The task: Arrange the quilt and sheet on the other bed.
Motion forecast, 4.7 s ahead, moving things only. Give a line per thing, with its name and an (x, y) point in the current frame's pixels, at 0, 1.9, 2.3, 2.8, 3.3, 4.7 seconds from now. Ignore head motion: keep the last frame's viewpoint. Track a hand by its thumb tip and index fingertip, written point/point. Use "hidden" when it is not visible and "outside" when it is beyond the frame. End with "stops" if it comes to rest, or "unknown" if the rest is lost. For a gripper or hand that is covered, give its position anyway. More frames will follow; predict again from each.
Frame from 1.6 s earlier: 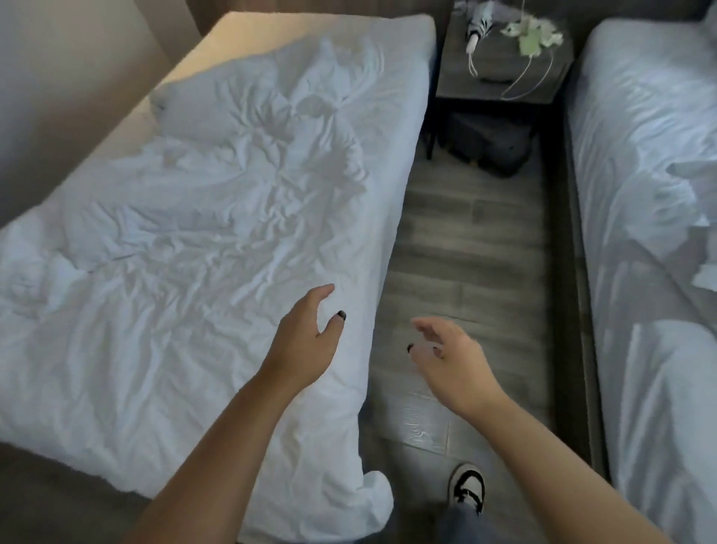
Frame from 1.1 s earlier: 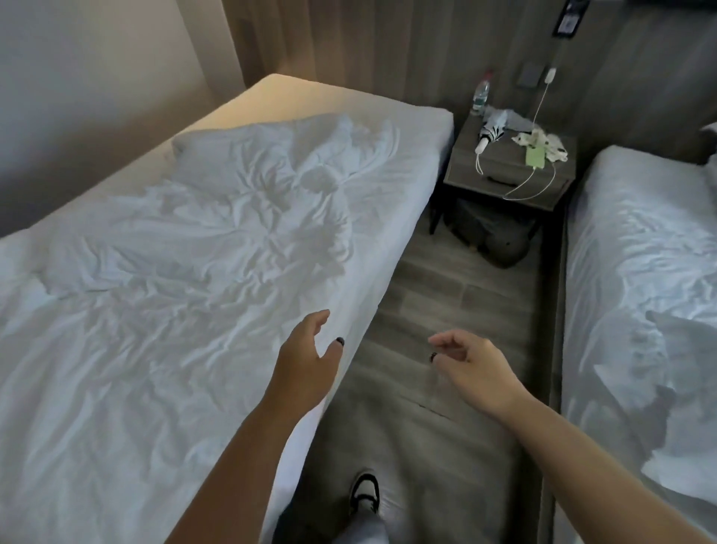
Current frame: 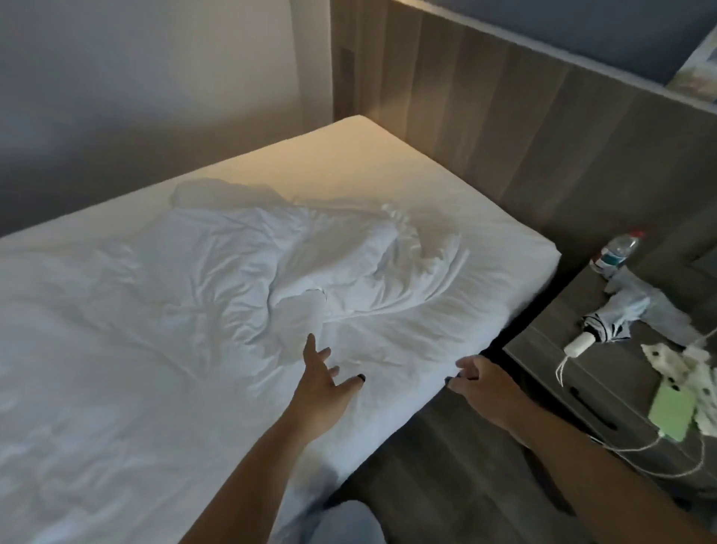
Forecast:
white quilt: (146, 337) (300, 256) (284, 296) (314, 338) (353, 302) (442, 272)
left hand: (360, 375)/(312, 329) (377, 315)/(358, 291) (386, 324)/(380, 313) (450, 344)/(438, 333) (459, 366)/(449, 364) (457, 232)/(454, 214)
right hand: (445, 376)/(452, 361) (425, 187)/(414, 194) unknown

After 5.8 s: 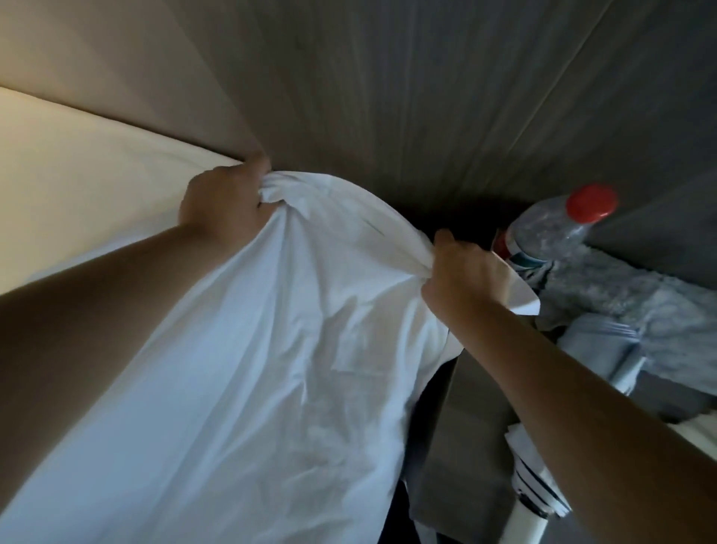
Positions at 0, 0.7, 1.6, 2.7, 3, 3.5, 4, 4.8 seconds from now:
white quilt: (258, 415) (249, 421) (127, 483) outside outside outside outside outside
left hand: (272, 192)/(257, 178) (224, 244)/(217, 250) (283, 405)/(253, 377) outside outside outside outside outside
right hand: (433, 276)/(441, 244) (429, 272)/(421, 246) (364, 374)/(384, 318) outside outside outside outside outside

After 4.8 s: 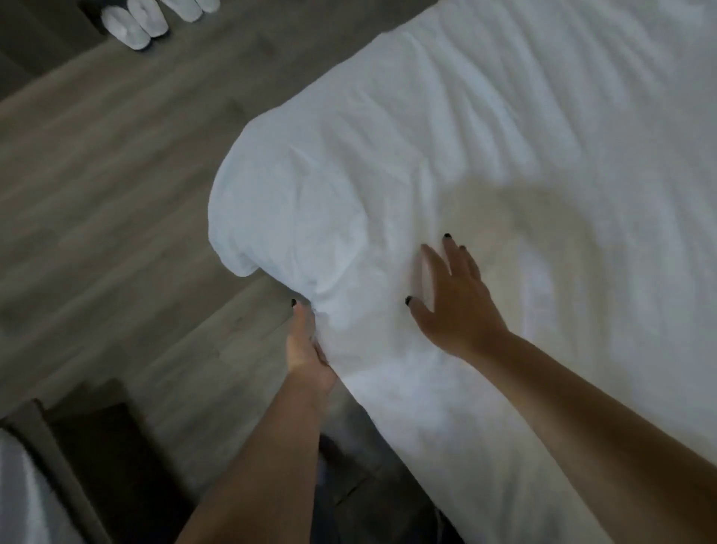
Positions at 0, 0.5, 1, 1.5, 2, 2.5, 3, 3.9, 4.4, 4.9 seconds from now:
white quilt: (538, 213) (426, 141) (437, 55) (613, 228) (613, 228) (613, 228) (613, 228) (613, 228) (543, 202) (433, 475)
left hand: (308, 295)/(335, 303) (226, 219)/(250, 240) (187, 162)/(197, 172) outside outside outside outside outside outside outside
right hand: (408, 293)/(428, 239) (302, 225)/(343, 157) (289, 175)/(348, 160) outside outside outside outside outside outside outside

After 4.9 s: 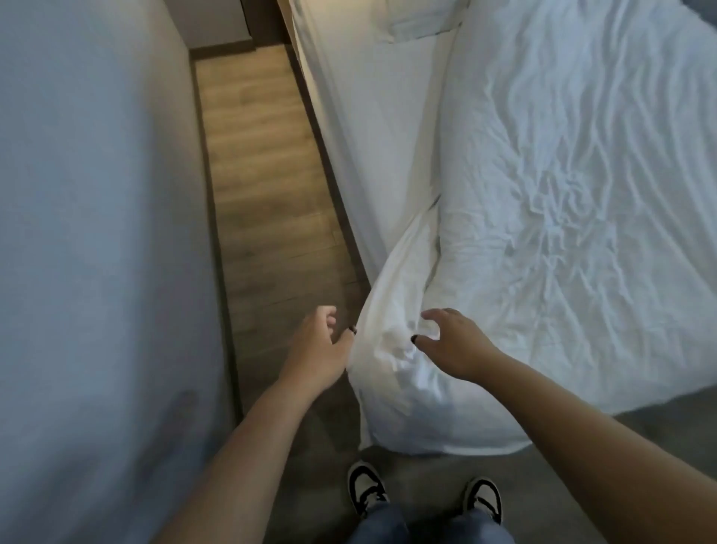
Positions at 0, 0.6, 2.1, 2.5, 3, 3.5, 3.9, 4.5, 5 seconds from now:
white quilt: (571, 202) (571, 202) (571, 202) outside outside outside outside outside outside
left hand: (354, 324)/(333, 303) outside outside outside outside outside outside outside outside
right hand: (413, 334)/(423, 310) (436, 56)/(443, 13) outside outside outside outside outside outside outside

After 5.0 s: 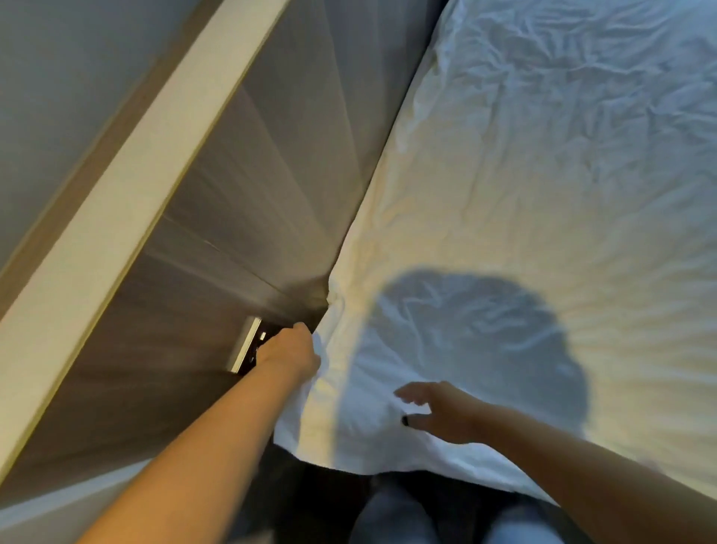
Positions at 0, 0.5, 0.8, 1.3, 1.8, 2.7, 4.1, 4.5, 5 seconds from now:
white quilt: (583, 224) (559, 203) (548, 189) (616, 235) (616, 235) (616, 235) outside outside outside
left hand: (317, 348)/(301, 338) (369, 267)/(360, 268) (369, 227)/(359, 231) (414, 231)/(413, 214) (543, 301)/(528, 278) outside outside outside outside
right hand: (402, 417)/(395, 390) (480, 281)/(488, 255) (475, 283)/(482, 253) (474, 280)/(480, 265) (651, 331)/(669, 321) outside outside outside outside

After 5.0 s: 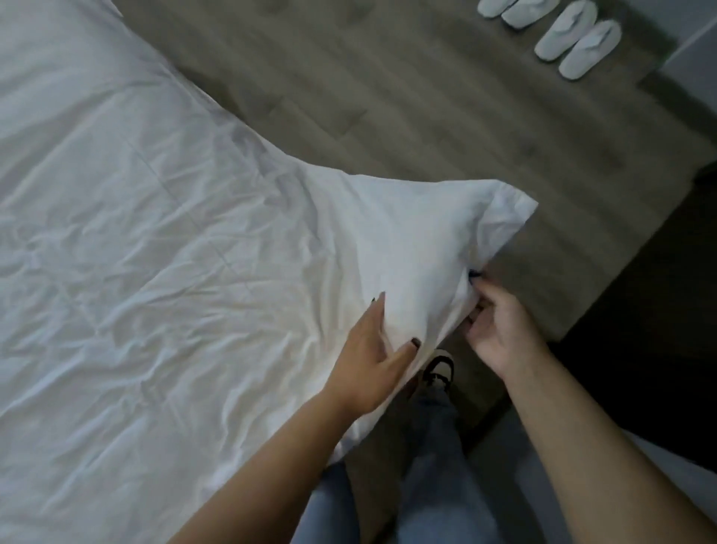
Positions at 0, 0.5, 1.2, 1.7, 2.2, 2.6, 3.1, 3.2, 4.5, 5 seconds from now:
white quilt: (146, 280) (54, 227) outside hidden hidden hidden hidden hidden outside (56, 102)
left hand: (417, 336)/(390, 289) (407, 267)/(415, 243) (393, 323)/(398, 341) (580, 299)/(556, 317) outside/(703, 311) (694, 298)/(653, 299) (548, 205)/(528, 234) (471, 158)/(469, 220) outside (249, 120)/(266, 136)
right hand: (463, 279)/(459, 267) (459, 151)/(453, 197) (499, 169)/(453, 192) (657, 186)/(625, 196) outside outside (649, 71)/(630, 84) outside outside (108, 49)/(86, 39)

